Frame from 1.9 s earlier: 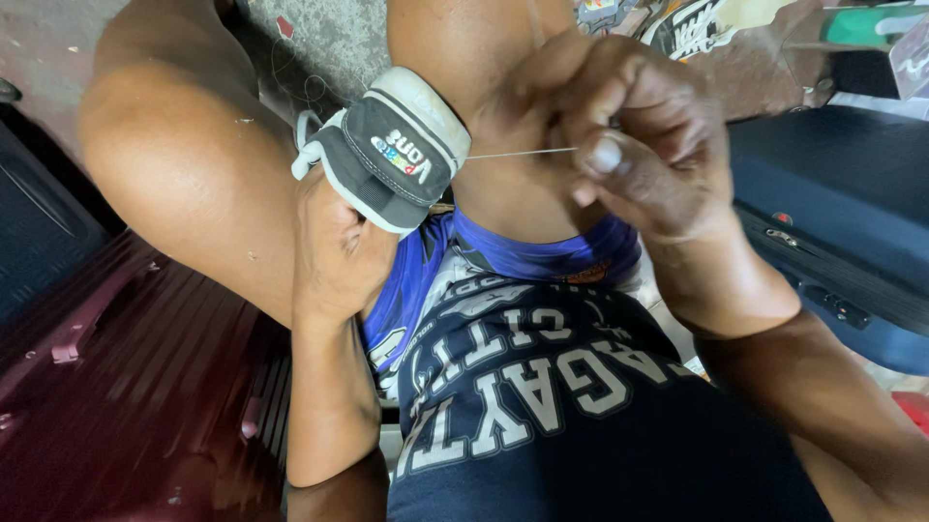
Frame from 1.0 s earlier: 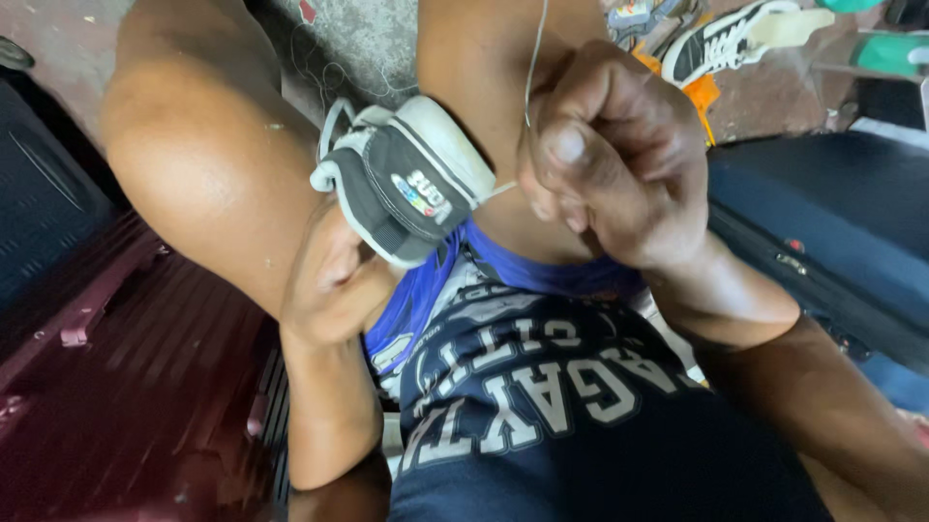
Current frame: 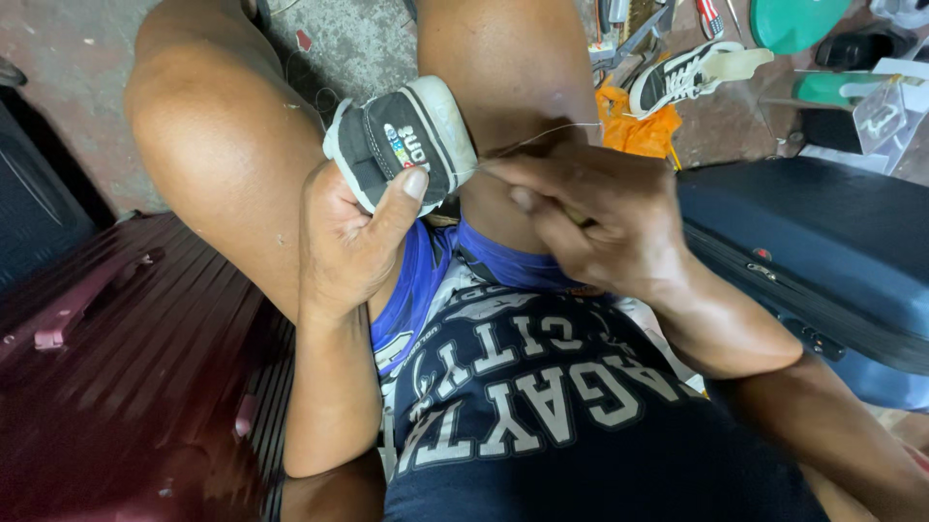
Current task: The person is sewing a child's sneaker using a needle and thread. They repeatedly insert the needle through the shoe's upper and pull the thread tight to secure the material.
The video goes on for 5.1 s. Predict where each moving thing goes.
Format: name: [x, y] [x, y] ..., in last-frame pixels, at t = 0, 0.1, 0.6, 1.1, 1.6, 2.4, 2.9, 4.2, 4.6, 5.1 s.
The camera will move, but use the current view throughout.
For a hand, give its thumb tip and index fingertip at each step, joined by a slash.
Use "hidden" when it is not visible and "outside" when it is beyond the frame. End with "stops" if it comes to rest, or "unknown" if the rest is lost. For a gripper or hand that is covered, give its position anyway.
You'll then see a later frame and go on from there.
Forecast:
black and white child's sneaker: [401, 145] [399, 144] [403, 140] [398, 133] [377, 128] [403, 140] [424, 117] [402, 135] stops
sewing awl needle with handle: [501, 171] [499, 179] [491, 172] [474, 158] [487, 144] [509, 122] [512, 122] [471, 157] [481, 159] [504, 169]
white sewing thread: [540, 135] [540, 135] [540, 135] [540, 135] [451, 164] [263, 225] [249, 204] hidden hidden [514, 135]
left hand: [419, 175]/[435, 152] [420, 173]/[434, 150] [426, 167]/[435, 147] [427, 160]/[418, 150] [422, 136]/[407, 129] [247, 229]/[229, 211] [426, 178]/[419, 170] [421, 166]/[425, 176] [424, 159]/[427, 170] [415, 167]/[426, 159]
right hand: [528, 184]/[507, 159] [510, 181]/[490, 155] [515, 180]/[484, 156] [511, 180]/[478, 145] [481, 185]/[472, 166] [523, 126]/[529, 115] [522, 130]/[530, 116] [488, 165]/[491, 160] [467, 173]/[511, 177] [503, 182]/[559, 189]

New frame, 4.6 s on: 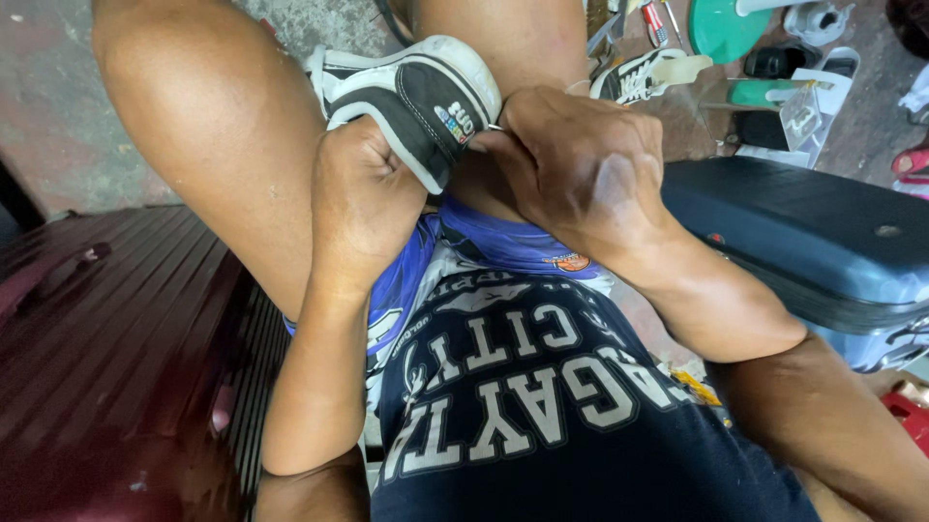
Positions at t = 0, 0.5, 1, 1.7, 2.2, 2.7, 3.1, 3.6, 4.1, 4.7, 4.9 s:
black and white child's sneaker: [412, 107] [414, 107] [415, 100] [415, 100] [415, 100] [415, 100] [415, 100] [440, 105] [475, 114] [495, 93] [492, 96]
sewing awl needle with handle: [498, 129] [518, 143] [536, 158] [523, 154] [530, 187] [538, 182] [544, 179] [539, 137] [584, 122] [636, 104] [617, 117]
white sewing thread: hidden [523, 111] [510, 130] [486, 156] [503, 184] [480, 178] [505, 146] [529, 137] [460, 157] [620, 99] [604, 106]
left hand: [436, 129]/[439, 141] [426, 137]/[438, 130] [407, 188]/[391, 156] [465, 182]/[445, 141] [492, 204]/[497, 93] [528, 196]/[477, 78] [526, 181]/[471, 60] [438, 146]/[438, 123] [467, 145]/[446, 156] [479, 163]/[461, 140] [510, 128]/[497, 121]
right hand: [483, 144]/[529, 149] [517, 156]/[573, 165] [531, 156]/[579, 171] [504, 159]/[528, 125] [497, 201]/[509, 183] [748, 17]/[735, 16] [579, 161]/[570, 113] [496, 188]/[500, 60] [524, 174]/[563, 75] [557, 147]/[590, 50] [541, 161]/[571, 57]

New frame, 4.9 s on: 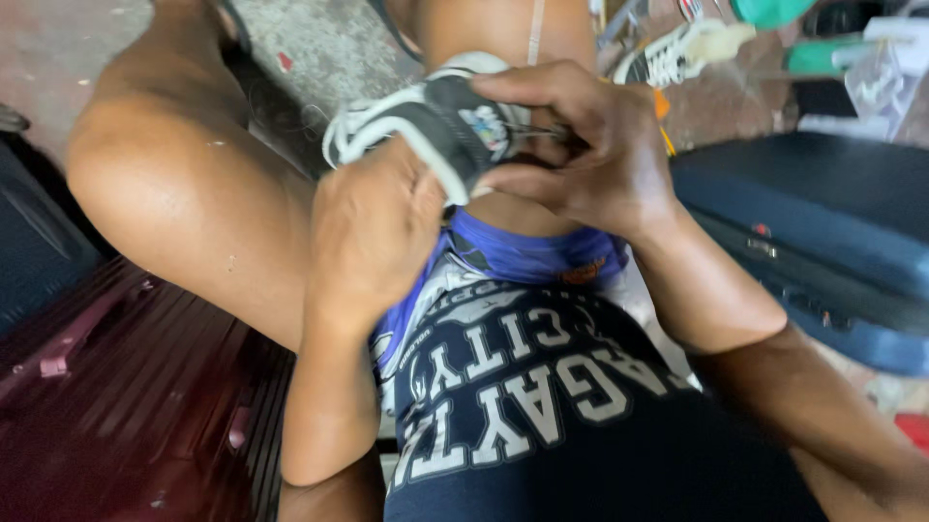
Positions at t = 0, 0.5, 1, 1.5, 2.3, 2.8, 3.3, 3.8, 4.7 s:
black and white child's sneaker: [433, 125] [400, 143] [378, 152] [384, 148] [375, 167] [346, 145] [358, 148] [360, 143] [349, 147]
sewing awl needle with handle: [549, 132] [574, 159] [492, 136] hidden hidden [838, 30] [508, 184] [484, 174] hidden
white sewing thread: [534, 123] [481, 144] [468, 148] [503, 129] [519, 107] [523, 101] [483, 112] stops
left hand: [443, 156]/[434, 150] [425, 169]/[404, 181] [404, 171]/[384, 141] [392, 173]/[399, 162] [399, 199]/[400, 188] [341, 177]/[360, 159] [386, 181]/[373, 158] [391, 177]/[374, 154] [385, 177]/[366, 165]
right hand: [485, 182]/[489, 82] [548, 211]/[523, 68] [441, 202]/[460, 112] [514, 137]/[524, 152] [436, 132]/[461, 146] outside [477, 172]/[452, 147] [468, 171]/[439, 141] [454, 198]/[413, 177]

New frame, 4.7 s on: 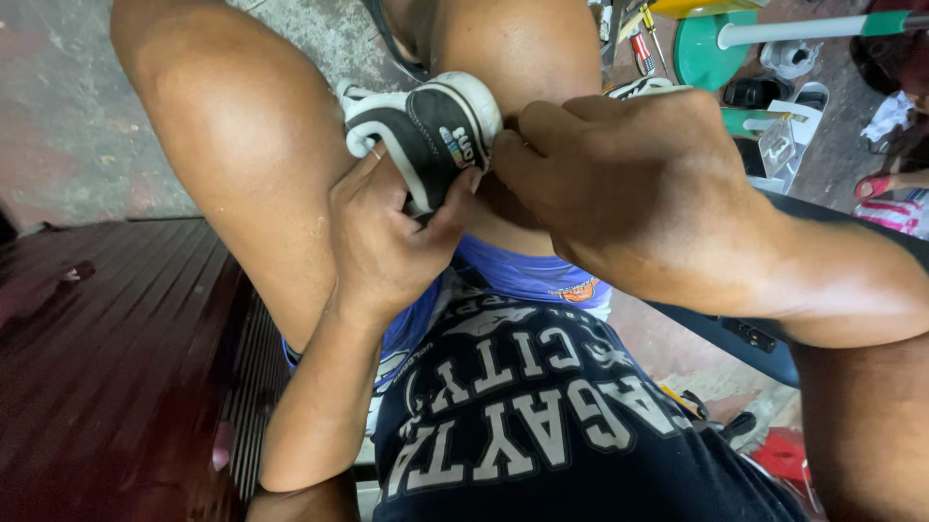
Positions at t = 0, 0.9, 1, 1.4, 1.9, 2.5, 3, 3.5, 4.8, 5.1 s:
black and white child's sneaker: [427, 133] [446, 140] [447, 134] [466, 144] [446, 134] [440, 133] [449, 136] stops
sewing awl needle with handle: hidden [568, 137] [570, 140] [577, 143] [539, 153] [536, 157] [549, 154] [595, 133] [530, 204] [552, 200]
white sewing thread: [583, 120] [583, 120] [583, 120] hidden hidden hidden hidden [555, 143] [519, 198] [527, 178]
left hand: [470, 170]/[455, 154] [397, 220]/[414, 184] [473, 192]/[467, 161] [435, 230]/[444, 236] [461, 146]/[494, 121] [474, 161]/[500, 148] [459, 170]/[476, 162] [417, 202]/[432, 169] [528, 216]/[525, 117] [537, 225]/[502, 116]
right hand: [553, 200]/[522, 173] [582, 141]/[602, 130] [583, 145]/[602, 134] [583, 138]/[598, 124] [556, 165]/[548, 143] [542, 177]/[548, 147] [526, 170]/[599, 158] [596, 133]/[657, 148] [531, 230]/[538, 195] [668, 109]/[669, 89]

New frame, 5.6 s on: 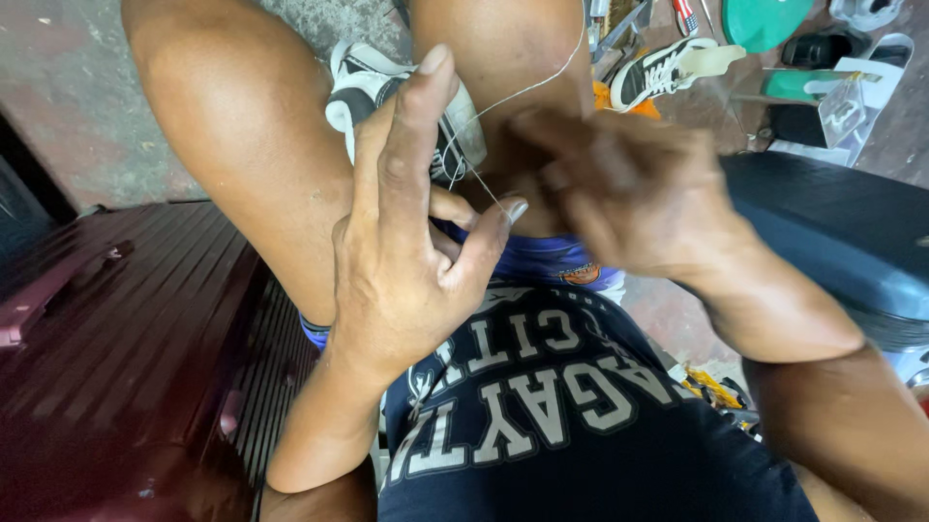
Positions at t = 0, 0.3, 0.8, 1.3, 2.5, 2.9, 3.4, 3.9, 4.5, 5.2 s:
black and white child's sneaker: [392, 113] [392, 113] [422, 114] [463, 109] [481, 103] [493, 93] [484, 100] [449, 118] [446, 121] [437, 131]
sewing awl needle with handle: [551, 172] [577, 165] [532, 134] [605, 127] [616, 127] [639, 121] [625, 117] [562, 141] [555, 122] [598, 147]
white sewing thread: [467, 157] [519, 160] [511, 133] [580, 127] [594, 126] [373, 146] [596, 110] [525, 137] [520, 111] [516, 152]
left hand: [497, 204]/[423, 92] [347, 195]/[356, 158] [425, 144]/[418, 168] [507, 131]/[498, 128] [475, 130]/[504, 130] [335, 97]/[308, 167] [441, 176]/[452, 153] [474, 132]/[475, 131] [477, 130]/[462, 142] [465, 134]/[468, 89]
right hand: [555, 161]/[528, 113] [562, 172]/[542, 83] [485, 172]/[487, 81] [534, 160]/[554, 88] [534, 159]/[559, 78] [569, 142]/[596, 70] [547, 144]/[576, 73] [515, 197]/[532, 67] [507, 176]/[530, 51] [531, 164]/[554, 160]

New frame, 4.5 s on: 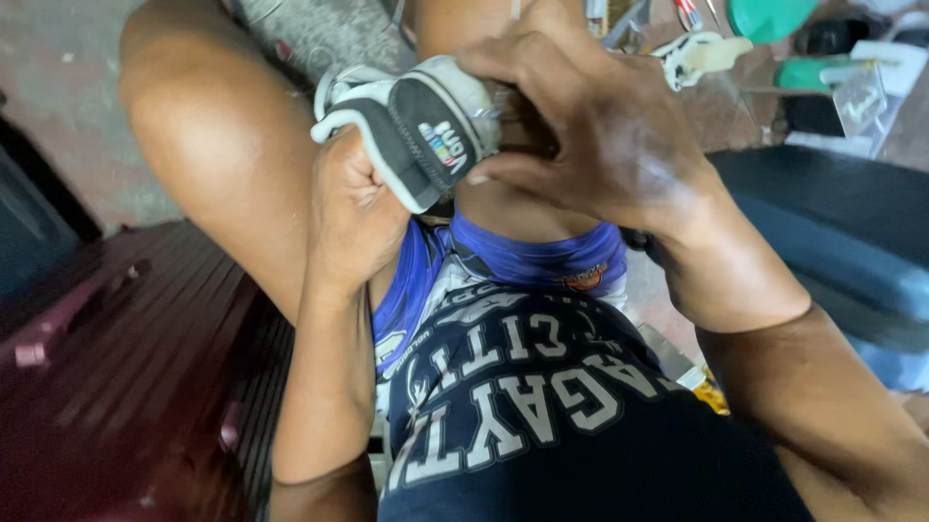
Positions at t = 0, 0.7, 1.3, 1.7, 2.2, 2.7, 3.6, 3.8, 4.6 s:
black and white child's sneaker: [412, 128] [401, 139] [389, 145] [385, 152] [345, 160] [371, 155] [362, 131] [359, 128] [347, 143]
sewing awl needle with handle: [520, 123] [567, 146] [502, 173] hidden hidden hidden [448, 166] [445, 165] hidden
white sewing thread: [493, 113] [493, 154] [539, 125] [565, 109] [595, 91] [517, 139] [543, 108] stops
left hand: [446, 135]/[433, 146] [430, 139]/[431, 95] [433, 177]/[423, 170] [418, 186]/[418, 188] [335, 166]/[368, 164] [375, 149]/[390, 177] [386, 148]/[391, 151] [387, 145]/[385, 145] [389, 156]/[391, 161]
right hand: [480, 178]/[485, 55] [501, 166]/[525, 161] [414, 160]/[447, 166] [423, 134]/[445, 136] outside/[841, 33] [632, 114]/[609, 108] [491, 179]/[456, 152] [494, 180]/[451, 148] [447, 191]/[440, 165]

